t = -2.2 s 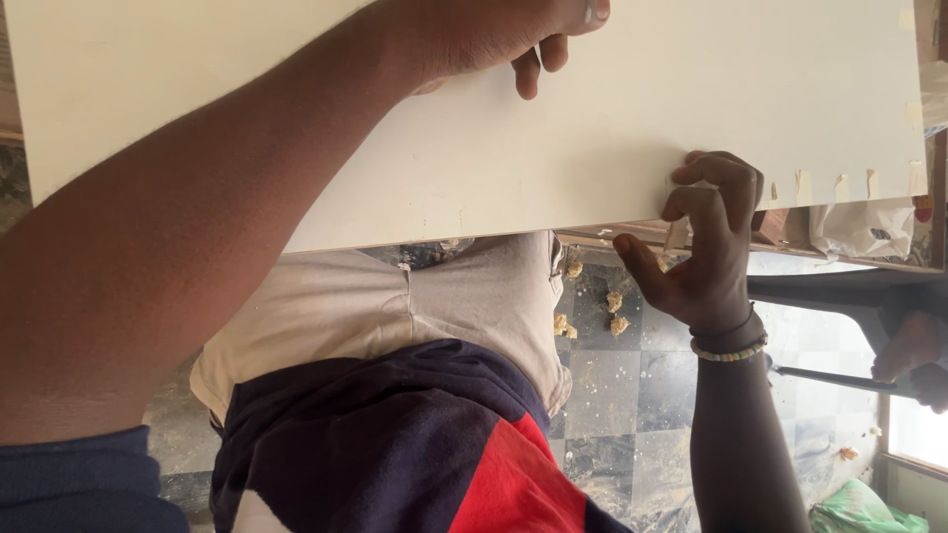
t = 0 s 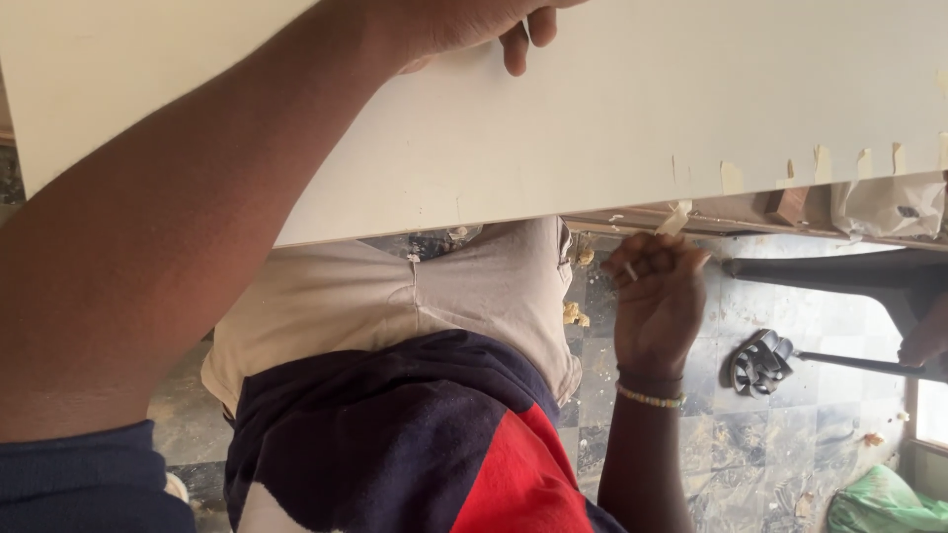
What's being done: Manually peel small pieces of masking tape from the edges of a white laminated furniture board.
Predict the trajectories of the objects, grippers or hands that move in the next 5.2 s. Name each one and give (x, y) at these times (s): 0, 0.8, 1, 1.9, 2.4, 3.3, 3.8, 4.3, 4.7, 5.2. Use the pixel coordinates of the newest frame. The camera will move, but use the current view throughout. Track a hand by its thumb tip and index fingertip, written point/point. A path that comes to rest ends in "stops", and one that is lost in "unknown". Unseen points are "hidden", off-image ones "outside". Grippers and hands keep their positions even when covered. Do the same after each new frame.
small masking tape strip: (674, 219) (649, 201) (649, 201) (660, 205) (656, 209) (590, 236) (572, 25) outside hidden hidden
right hand: (699, 244)/(661, 240) (707, 235)/(716, 221) (645, 200)/(675, 202) (648, 208)/(661, 217) (692, 232)/(679, 223) (603, 246)/(615, 256) outside (507, 10)/outside outside (704, 161)/(782, 90)

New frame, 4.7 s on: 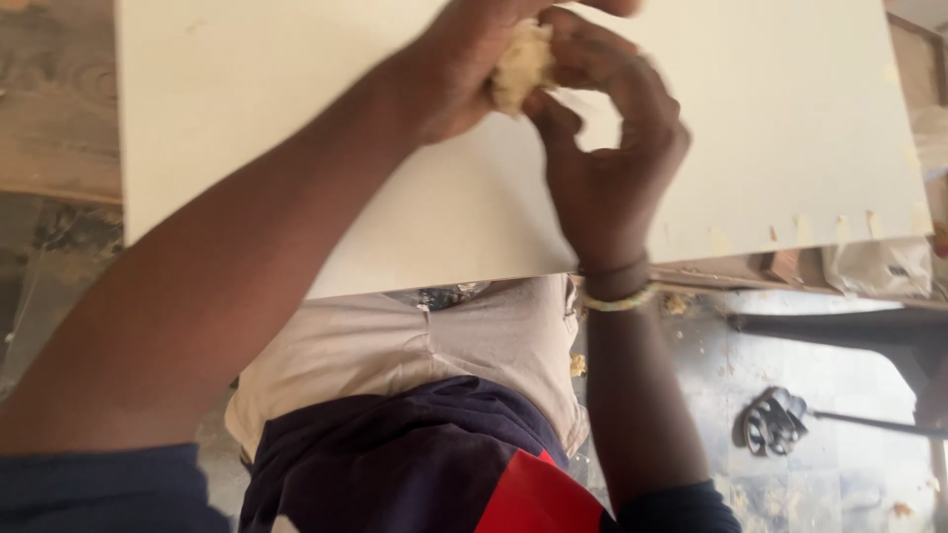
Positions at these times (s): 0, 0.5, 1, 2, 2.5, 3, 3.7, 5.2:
white laminated board: (515, 133) (515, 133) (515, 133) (515, 133) (515, 133) (515, 133) (515, 133) (475, 77)
crumpled ball of masking tape: (521, 65) (524, 60) (507, 71) (496, 75) (498, 83) (501, 84) (496, 142) hidden
small masking tape strip: (720, 240) (720, 240) hidden hidden (703, 271) (503, 306) hidden hidden
left hand: outside/(615, 12) outside/(542, 56) outside/(536, 44) outside/(519, 59) outside/(548, 48) outside/(547, 41) (566, 74)/(567, 86) (302, 150)/(321, 116)
right hand: (529, 97)/(562, 45) (690, 223)/(750, 164) (671, 267)/(726, 222) (708, 242)/(715, 242) (712, 286)/(711, 292) (531, 337)/(539, 344) (508, 244)/(504, 167) (788, 220)/(821, 256)

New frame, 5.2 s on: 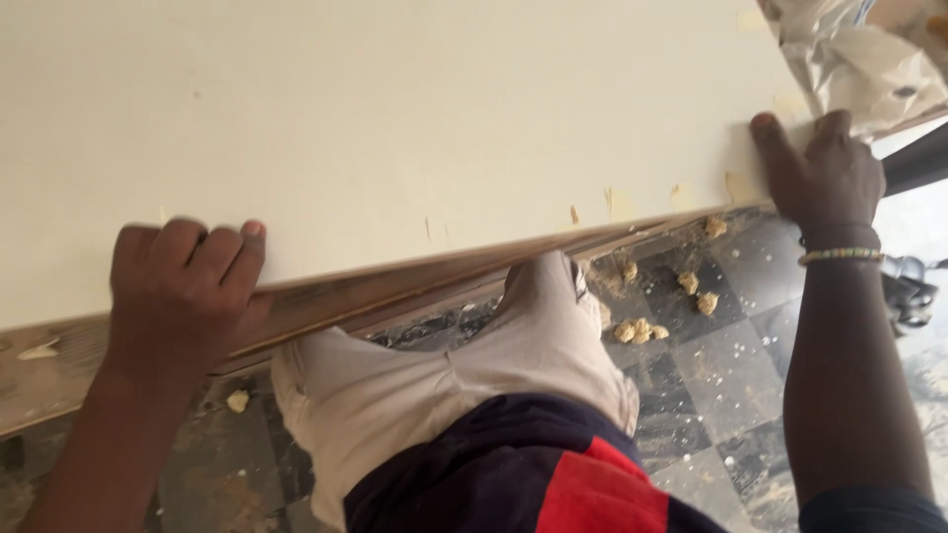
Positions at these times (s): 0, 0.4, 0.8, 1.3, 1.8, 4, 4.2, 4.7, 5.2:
white laminated board: (393, 130) (396, 128) (413, 209) (417, 218) stops
thin masking tape sliver: (575, 215) (575, 215) (575, 215) hidden hidden (636, 353) (616, 343) hidden hidden
left hand: (256, 270)/(256, 237) (226, 228)/(227, 242) (312, 392)/(265, 365) (485, 152)/(496, 142) unknown
right hand: (764, 123)/(822, 141) (765, 133)/(829, 144) (788, 194)/(846, 162) (556, 330)/(609, 266) (559, 320)/(611, 268) (629, 324)/(624, 335) (612, 316)/(605, 332) (605, 306)/(589, 309) (573, 403)/(591, 398)

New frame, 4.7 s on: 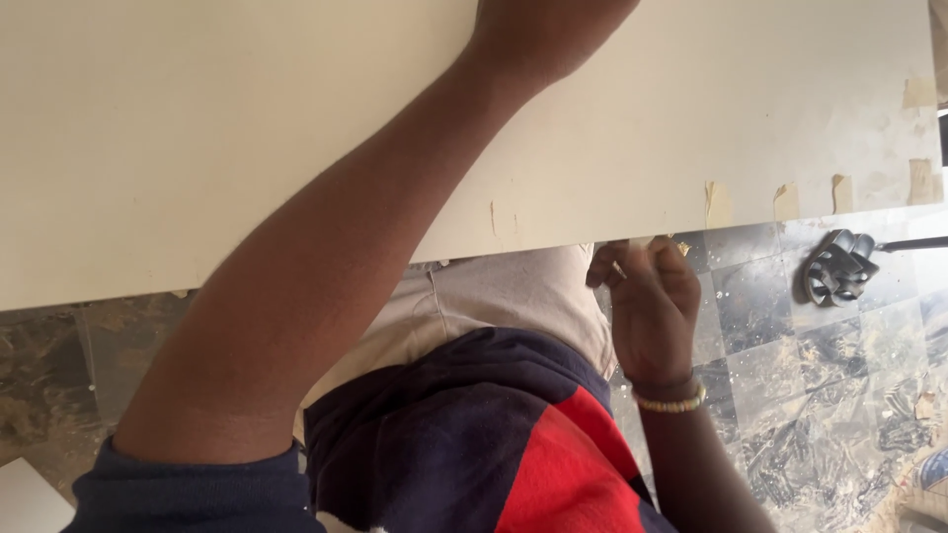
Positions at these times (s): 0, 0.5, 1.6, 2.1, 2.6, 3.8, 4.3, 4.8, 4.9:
crumpled ball of masking tape: hidden (628, 62) (605, 34) (611, 35) (603, 42) (590, 44) stops
small masking tape strip: (785, 201) (785, 201) (785, 201) (785, 201) (785, 201) (785, 201) (785, 201) (776, 225) (771, 244)
left hand: outside/(604, 9) (695, 4)/(662, 36) outside/(659, 2) outside/(664, 5) outside/(645, 14) outside/(640, 3) outside/(640, 4) (663, 1)/(648, 2) (660, 3)/(642, 7)
right hand: (646, 253)/(628, 254) (601, 346)/(619, 344) (687, 248)/(762, 180) (651, 255)/(719, 199) (725, 202)/(731, 208) (713, 246)/(795, 190) (751, 227)/(809, 190) (803, 218)/(804, 228) (802, 246)/(800, 257)

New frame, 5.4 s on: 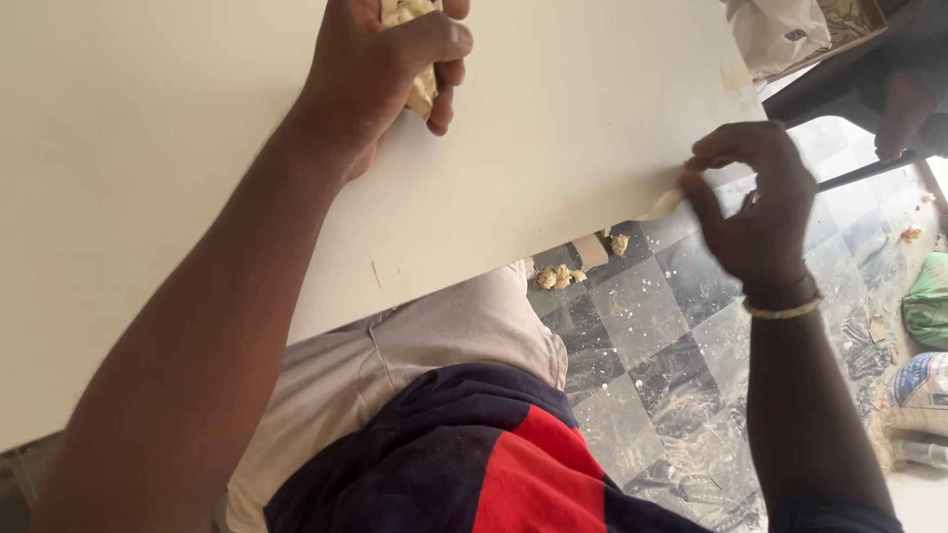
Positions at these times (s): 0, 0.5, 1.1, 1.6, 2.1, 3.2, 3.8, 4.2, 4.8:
crumpled ball of masking tape: (416, 59) (415, 66) (418, 71) (415, 75) (423, 79) (433, 81) (439, 87) (431, 88) (494, 130)
small masking tape strip: (591, 252) (591, 252) (591, 252) (591, 252) (591, 252) (591, 252) (591, 252) (555, 264) hidden
small masking tape strip: (662, 204) (658, 204) (658, 204) (658, 204) (658, 204) (642, 198) (669, 298) hidden hidden
small masking tape strip: hidden hidden hidden (700, 202) (692, 212) (659, 220) (631, 295) hidden hidden
left hand: (465, 42)/(457, 24) (462, 47)/(453, 28) (465, 54)/(458, 35) (463, 63)/(453, 43) (465, 64)/(462, 46) (479, 71)/(478, 52) (481, 86)/(474, 57) (474, 87)/(467, 62) (572, 165)/(547, 131)
right hand: (688, 168)/(709, 155) (694, 159)/(710, 167) (680, 161)/(697, 167) (717, 222)/(714, 240) (726, 210)/(680, 218) (652, 221)/(644, 241) (628, 281)/(578, 256) (545, 268)/(543, 268) (508, 178)/(532, 155)

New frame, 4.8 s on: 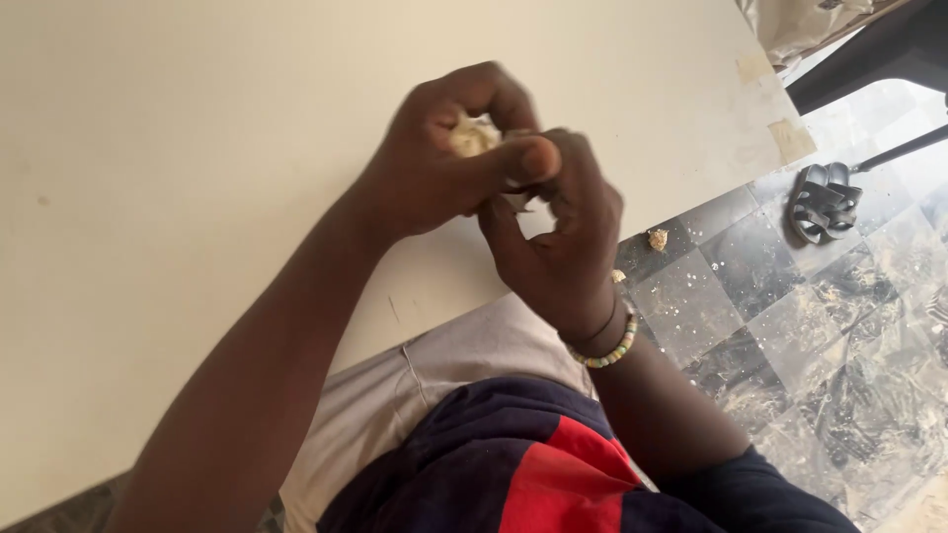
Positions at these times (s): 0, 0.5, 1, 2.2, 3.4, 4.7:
white laminated board: (370, 178) (370, 178) (358, 99) (344, 136) (387, 182) (387, 182)
crumpled ball of masking tape: (474, 139) (435, 113) (410, 254) (184, 226) (459, 218) (469, 210)
wide masking tape piece: (791, 141) (791, 141) (791, 141) (791, 141) (791, 141) (614, 310)
left hand: (548, 172)/(530, 134) (505, 127)/(456, 117) (465, 215)/(433, 190) (252, 183)/(226, 201) (531, 194)/(491, 212) (537, 188)/(493, 201)
right hand: (499, 184)/(519, 159) (655, 144)/(698, 105) (749, 100)/(762, 127) (600, 261)/(634, 241) (619, 295)/(637, 299) (599, 324)/(638, 299)

